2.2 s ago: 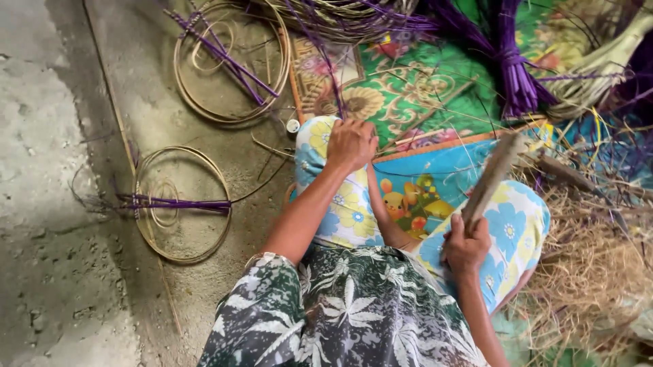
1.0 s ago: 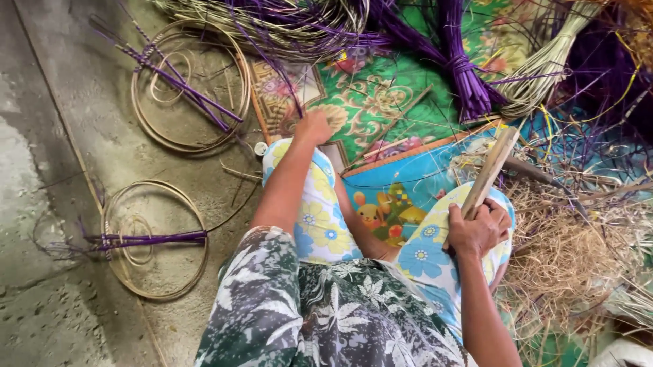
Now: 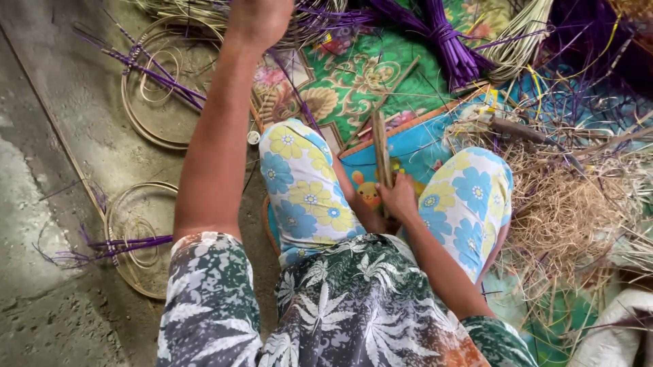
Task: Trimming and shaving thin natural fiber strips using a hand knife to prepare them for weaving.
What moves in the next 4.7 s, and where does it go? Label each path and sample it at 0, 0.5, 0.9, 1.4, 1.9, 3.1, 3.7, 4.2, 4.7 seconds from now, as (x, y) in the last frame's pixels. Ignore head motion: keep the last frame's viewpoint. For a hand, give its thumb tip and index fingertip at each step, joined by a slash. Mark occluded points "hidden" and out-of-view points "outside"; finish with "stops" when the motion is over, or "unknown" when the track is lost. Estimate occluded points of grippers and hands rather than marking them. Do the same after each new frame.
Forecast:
thin tan fiber strip: (354, 37) (425, 68) (431, 100) (458, 115) (460, 113) (509, 122) (519, 124) (506, 121) (504, 125)
small bunch of tan fiber strips: (246, 158) (246, 158) (246, 158) (246, 158) (246, 158) (246, 158) (252, 157) (258, 170) (168, 138)
left hand: (316, 12)/(326, 13) (427, 85)/(428, 95) (401, 161)/(399, 157) (402, 184)/(396, 183) (398, 188)/(393, 200) (240, 161)/(237, 153) (251, 167)/(239, 156) (264, 181)/(256, 181) (196, 192)/(199, 198)
right hand: (378, 185)/(397, 174) (391, 180)/(385, 171) (408, 161)/(404, 156) (409, 166)/(408, 158) (408, 172)/(405, 167) (452, 171)/(449, 166) (460, 174)/(456, 169) (451, 172)/(448, 167) (455, 169)/(451, 162)

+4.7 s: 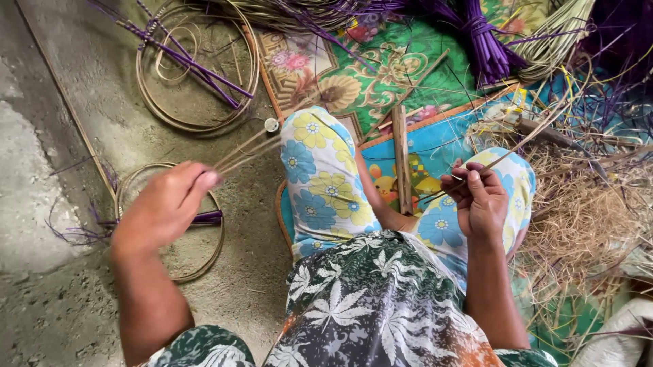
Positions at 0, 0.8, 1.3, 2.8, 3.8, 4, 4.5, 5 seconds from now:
thin tan fiber strip: (536, 133) (529, 144) (500, 114) hidden hidden hidden hidden hidden
small bunch of tan fiber strips: (255, 149) (449, 139) (478, 122) (513, 169) (471, 186) (455, 186) (172, 138) (124, 127)
left hand: (212, 178)/(214, 185) (408, 212)/(413, 226) (422, 190)/(427, 196) (380, 150)/(402, 155) (368, 220)/(366, 232) (342, 223)/(337, 234) (175, 191)/(184, 195) (155, 166)/(163, 164)
right hand: (477, 174)/(474, 166) (472, 193)/(472, 186) (433, 192)/(432, 184) (452, 175)/(451, 169) (539, 143)/(537, 139) (557, 134)/(554, 133) (591, 142)/(584, 138) (522, 169)/(530, 167)

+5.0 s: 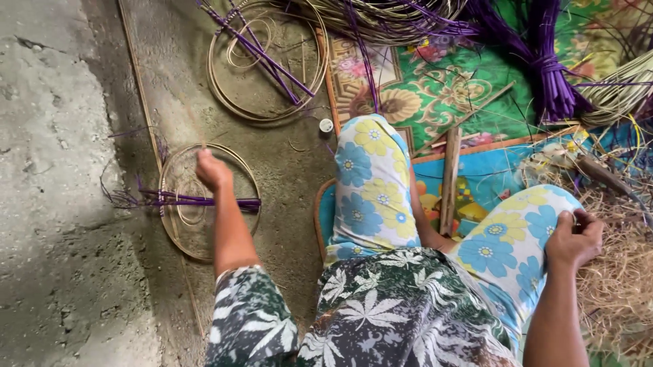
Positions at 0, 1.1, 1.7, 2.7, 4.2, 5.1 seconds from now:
small bunch of tan fiber strips: (189, 112) (216, 96) stops
long stiff tan fiber strip: hidden hidden hidden (565, 199) (637, 207) (601, 165)
thin pale flexible fiber strip: hidden hidden hidden hidden (429, 69) (469, 172)
left hand: (205, 152)/(212, 152) (337, 181)/(339, 167) (336, 182)/(345, 182) (426, 183)/(432, 182) (341, 123)/(344, 122) (417, 189)/(424, 164)
right hand: (568, 213)/(576, 211) (558, 211)/(563, 209) (547, 206)/(554, 206) (540, 196)/(542, 192) (556, 221)/(555, 218) (539, 176)/(539, 174)

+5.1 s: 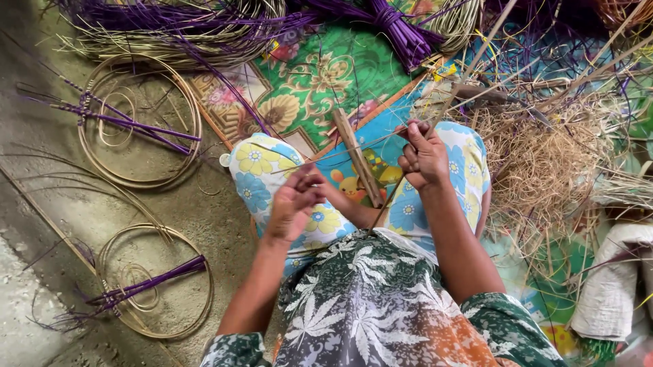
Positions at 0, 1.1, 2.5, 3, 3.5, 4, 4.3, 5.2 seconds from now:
long stiff tan fiber strip: (454, 92) (511, 129) (264, 163) (288, 134) (320, 107) (455, 127) (435, 121) (417, 126)
thin pale flexible fiber strip: (352, 150) (339, 167) (353, 278) (358, 277) (353, 279) (373, 200) (373, 196) (383, 204)
left hand: (312, 190)/(310, 163) (231, 150)/(222, 148) (323, 194)/(325, 185) (343, 212)/(344, 219) (343, 217)/(343, 213) (338, 152)/(334, 151) (347, 156)/(342, 156) (371, 159)/(362, 156)
right hand: (414, 124)/(412, 123) (490, 122)/(494, 113) (368, 208)/(366, 207) (382, 218)/(378, 209) (372, 207)/(374, 193) (425, 131)/(420, 128) (412, 133)/(406, 134) (406, 132)/(396, 137)

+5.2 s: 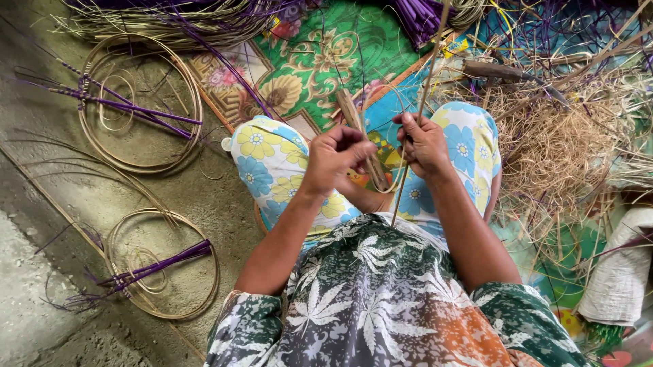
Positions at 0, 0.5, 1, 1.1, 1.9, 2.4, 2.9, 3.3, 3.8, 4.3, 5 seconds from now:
long stiff tan fiber strip: (421, 107) (420, 107) (476, 85) (481, 83) (502, 99) (492, 134) (512, 94) (462, 108) (485, 118) (470, 131) (479, 99)
thin pale flexible fiber strip: (386, 191) (381, 185) (370, 127) (358, 120) (9, 222) (105, 227) hidden hidden hidden hidden hidden
left hand: (372, 144)/(362, 141) (355, 131)/(347, 132) (287, 144)/(287, 141) (247, 122)/(245, 125) (101, 262)/(96, 262) (137, 248)/(132, 249) (155, 208)/(145, 212) (279, 149)/(278, 143) (341, 118)/(337, 118) (328, 103)/(319, 102) (402, 154)/(399, 154)
right hand: (409, 113)/(399, 119) (408, 113)/(398, 119) (458, 131)/(452, 143) (467, 137)/(460, 149) (494, 92)/(485, 111) (501, 104)/(482, 113) (481, 106)/(469, 107) (431, 121)/(434, 121) (457, 130)/(456, 130) (454, 135)/(451, 130) (454, 122)/(449, 118)

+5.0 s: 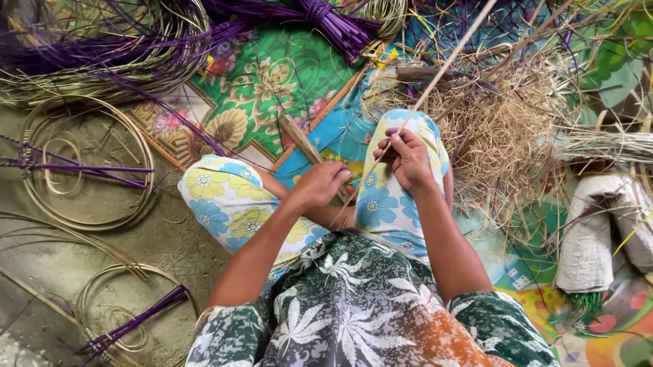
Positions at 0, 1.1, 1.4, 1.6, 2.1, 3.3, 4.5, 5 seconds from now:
long stiff tan fiber strip: (416, 107) (332, 88) (332, 90) (335, 93) (359, 93) (349, 96) stops
long brown fiber strip: hidden (488, 123) (494, 121) (500, 110) (479, 102) (366, 128) (269, 173) (287, 208)
left hand: (349, 177)/(349, 176) (305, 182)/(313, 180) (306, 180)/(315, 179) (309, 181)/(319, 179) (325, 169)/(331, 167) (208, 177)/(209, 163) (333, 159)/(330, 164) (335, 173)/(336, 167)
right hand: (395, 135)/(390, 132) (460, 161)/(463, 160) (488, 158)/(477, 159) (495, 163)/(479, 161) (428, 165)/(432, 162) (458, 106)/(460, 102) (369, 151)/(374, 151) (389, 131)/(394, 133)

